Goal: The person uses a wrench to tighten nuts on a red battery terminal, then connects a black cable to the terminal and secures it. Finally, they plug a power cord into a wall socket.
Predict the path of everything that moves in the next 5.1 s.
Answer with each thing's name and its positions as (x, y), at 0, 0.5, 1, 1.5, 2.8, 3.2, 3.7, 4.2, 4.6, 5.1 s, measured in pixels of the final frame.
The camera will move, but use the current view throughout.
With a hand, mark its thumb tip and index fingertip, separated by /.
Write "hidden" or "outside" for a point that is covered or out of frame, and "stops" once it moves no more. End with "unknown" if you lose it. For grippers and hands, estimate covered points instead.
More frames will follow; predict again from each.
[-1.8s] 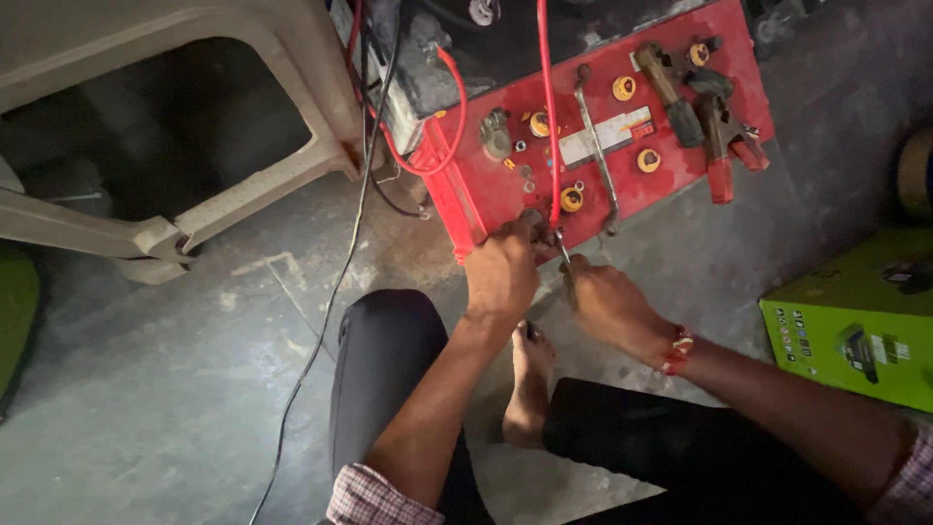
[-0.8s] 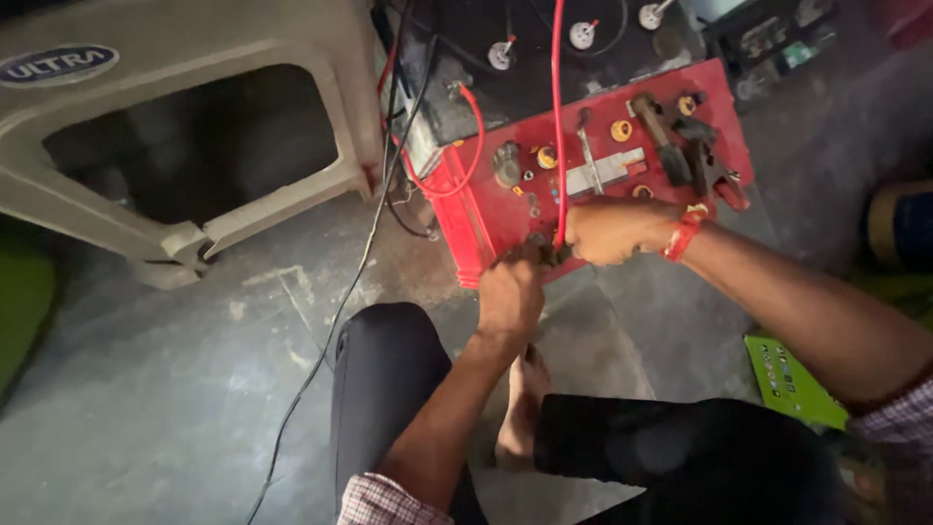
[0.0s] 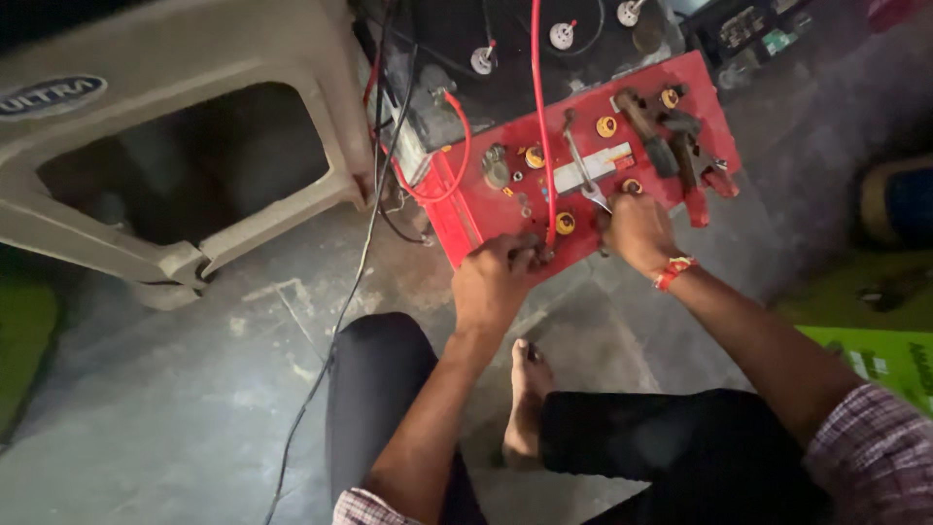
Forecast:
silver open-end wrench: (599, 201) (703, 302) (601, 328) (631, 311) (586, 285) (586, 287) (607, 276) (626, 276) (618, 285) (614, 276)
long ring spanner: (585, 175) (658, 285) (592, 289) (555, 341) (548, 332) (563, 348) (573, 344) (599, 303) (607, 285) (534, 312)
left hand: (528, 255)/(527, 245) (591, 302)/(612, 271) (539, 328)/(521, 292) (545, 296)/(523, 267) (538, 296)/(524, 266) (538, 292)/(524, 264) (542, 283)/(544, 258) (609, 374)/(614, 313) (658, 422)/(703, 407) (525, 285)/(524, 265)
right hand: (597, 218)/(610, 216) (714, 319)/(721, 312) (611, 342)/(615, 334) (623, 324)/(643, 323) (598, 300)/(603, 303) (608, 303)/(599, 300) (623, 293)/(614, 289) (619, 292)/(624, 320) (600, 325)/(605, 335) (595, 301)/(620, 315)

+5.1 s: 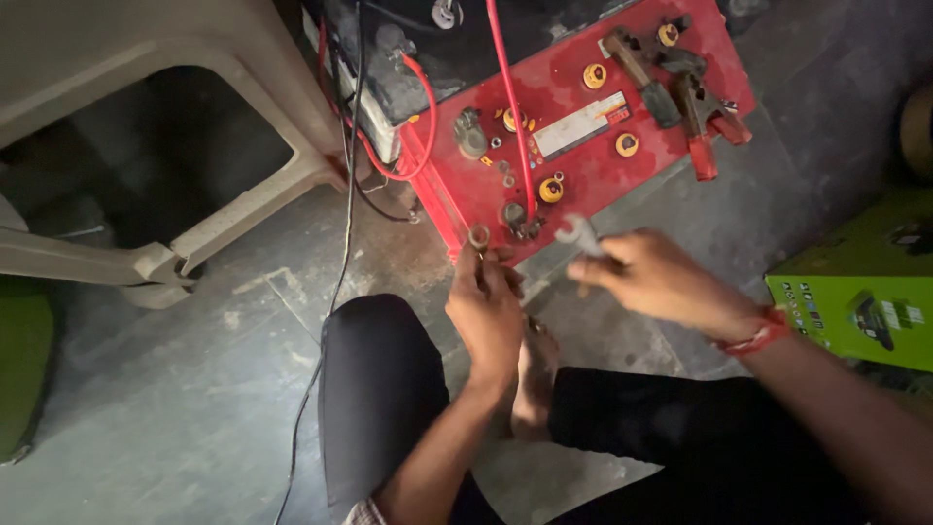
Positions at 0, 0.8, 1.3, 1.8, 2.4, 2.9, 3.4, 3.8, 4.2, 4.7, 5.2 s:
silver open-end wrench: (589, 244) (595, 246) (597, 252) (567, 256) (541, 256) (537, 254) (531, 248) (537, 245) (534, 239) (536, 239) (550, 238)
long ring spanner: (500, 299) (512, 321) (523, 318) (534, 315) (538, 322) (540, 331) hidden hidden hidden hidden hidden
left hand: (494, 264)/(491, 241) (503, 276)/(494, 237) (509, 270)/(506, 230) (513, 261)/(508, 232) (515, 269)/(509, 232) (516, 265)/(506, 231) (515, 262)/(504, 234) (528, 269)/(499, 235) (519, 274)/(498, 235) stops
right hand: (569, 274)/(599, 285) (606, 264)/(593, 265) (610, 270)/(614, 283) (576, 270)/(566, 260) (545, 274)/(538, 256) (545, 270)/(534, 264) (535, 261)/(534, 271) (550, 270)/(550, 272) (544, 257)/(558, 277) (536, 248)/(537, 242) (555, 250)/(563, 262)

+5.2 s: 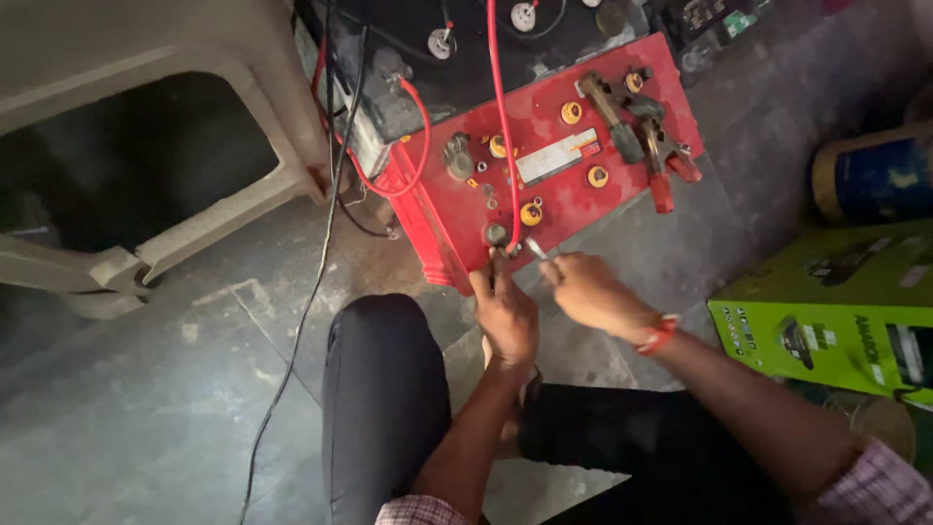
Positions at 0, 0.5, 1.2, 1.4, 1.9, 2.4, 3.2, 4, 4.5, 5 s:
silver open-end wrench: (539, 254) (542, 259) (524, 251) (521, 246) (522, 246) (549, 279) (553, 155) (519, 133) (576, 132) (576, 132)
long ring spanner: hidden hidden hidden hidden hidden (532, 332) (560, 174) (530, 147) (583, 119) (583, 119)
thin black wire: (328, 230) (328, 230) (328, 230) (328, 230) (328, 230) (328, 230) (328, 230) (328, 230) (327, 135) (356, 131)
left hand: (507, 281)/(497, 247) (505, 273)/(495, 243) (507, 273)/(494, 241) (513, 273)/(493, 239) (509, 281)/(495, 243) (485, 267)/(474, 243) (421, 230)/(411, 210) (316, 149)/(298, 113) (332, 151)/(315, 159) (356, 151)/(348, 146)
right hand: (544, 265)/(550, 278) (559, 276)/(551, 269) (536, 284)/(532, 269) (535, 293)/(531, 260) (540, 278)/(540, 275) (539, 305)/(559, 291) (545, 174)/(555, 169) (525, 155)/(538, 151) (557, 121)/(561, 115) (525, 196)/(521, 189)

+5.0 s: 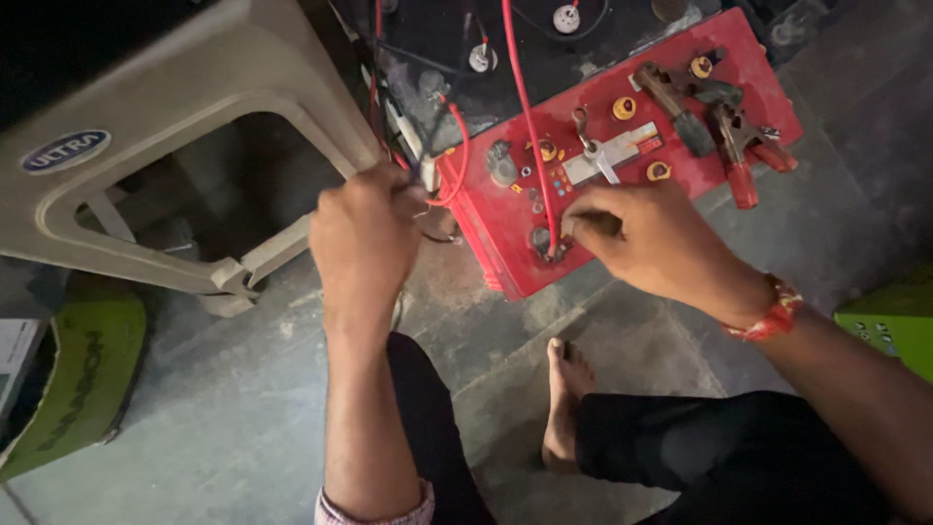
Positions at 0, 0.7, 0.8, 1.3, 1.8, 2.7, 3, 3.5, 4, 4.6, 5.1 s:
thick black battery cable: (382, 117) (382, 117) (382, 117) (328, 15) (433, 96) (549, 113) (539, 88) (787, 100) (701, 52) (582, 67) outside
thin black wire: (415, 168) (474, 209) (488, 201) (378, 272) stops
left hand: (411, 191)/(405, 186) (457, 255)/(464, 248) (423, 206)/(422, 199) (361, 93)/(345, 101) (478, 153)/(494, 137) (626, 202)/(651, 183) (620, 234)/(625, 208) (650, 293)/(670, 255) (553, 210)/(567, 156) (514, 172)/(507, 128) (501, 95)/(506, 84)
right hand: (571, 226)/(568, 218) (474, 222)/(471, 224) (484, 210)/(479, 227) (496, 225)/(497, 220) (510, 352)/(487, 321) (715, 110)/(714, 91) (628, 79)/(624, 82) (585, 109)/(562, 108) (514, 194)/(489, 154) (552, 142)/(546, 129) (528, 126)/(539, 122)

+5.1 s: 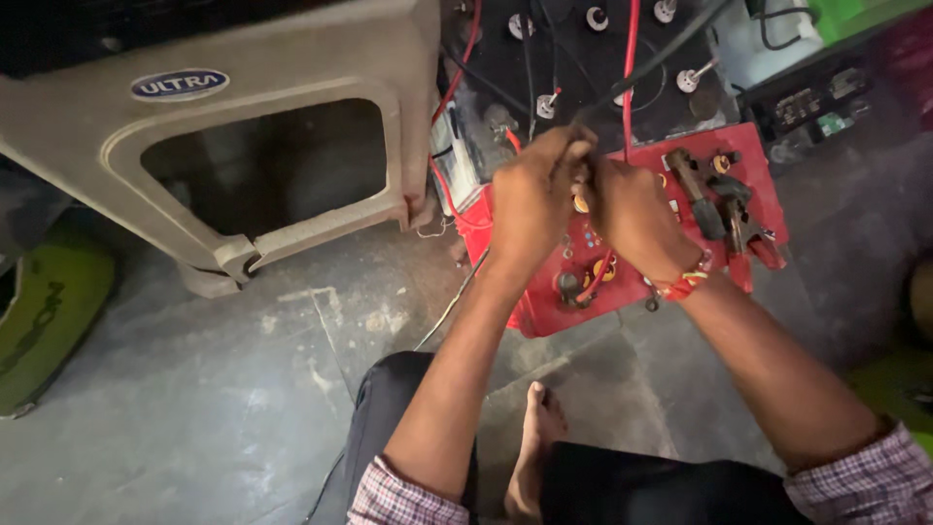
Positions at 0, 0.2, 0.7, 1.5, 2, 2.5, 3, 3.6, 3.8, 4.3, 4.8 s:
thick black battery cable: (641, 73) (663, 79) (603, 75) (651, 127) (675, 131) (725, 131) (730, 138) (660, 161) (669, 165) (681, 169) (719, 184)
left hand: (579, 147)/(584, 139) (579, 165)/(592, 147) (569, 149)/(587, 140) (545, 223)/(544, 184) (543, 214)/(546, 181) (547, 210)/(548, 186) (551, 201)/(541, 189) (544, 203)/(530, 199) (549, 206)/(532, 196) (546, 209)/(527, 200) (553, 210)/(530, 204)
right hand: (582, 180)/(591, 179) (605, 185)/(608, 173) (589, 188)/(596, 163) (599, 186)/(591, 172) (600, 185)/(593, 170) (585, 190)/(579, 187) (569, 197)/(568, 191) (574, 216)/(571, 188) (569, 228)/(564, 218) (573, 197)/(571, 181) (558, 193)/(550, 192)

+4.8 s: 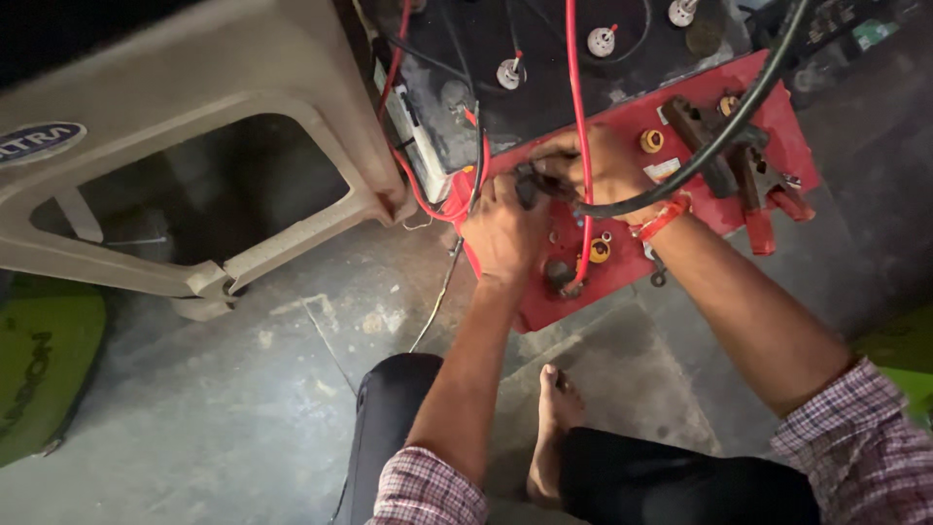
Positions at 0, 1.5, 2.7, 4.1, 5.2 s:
thick black battery cable: (722, 139) (743, 146) (742, 146) (743, 143) (756, 148)
right hand: (541, 169)/(533, 168) (544, 170)/(536, 165) (551, 162)/(531, 137) (560, 182)/(539, 141) (545, 165)/(561, 172)

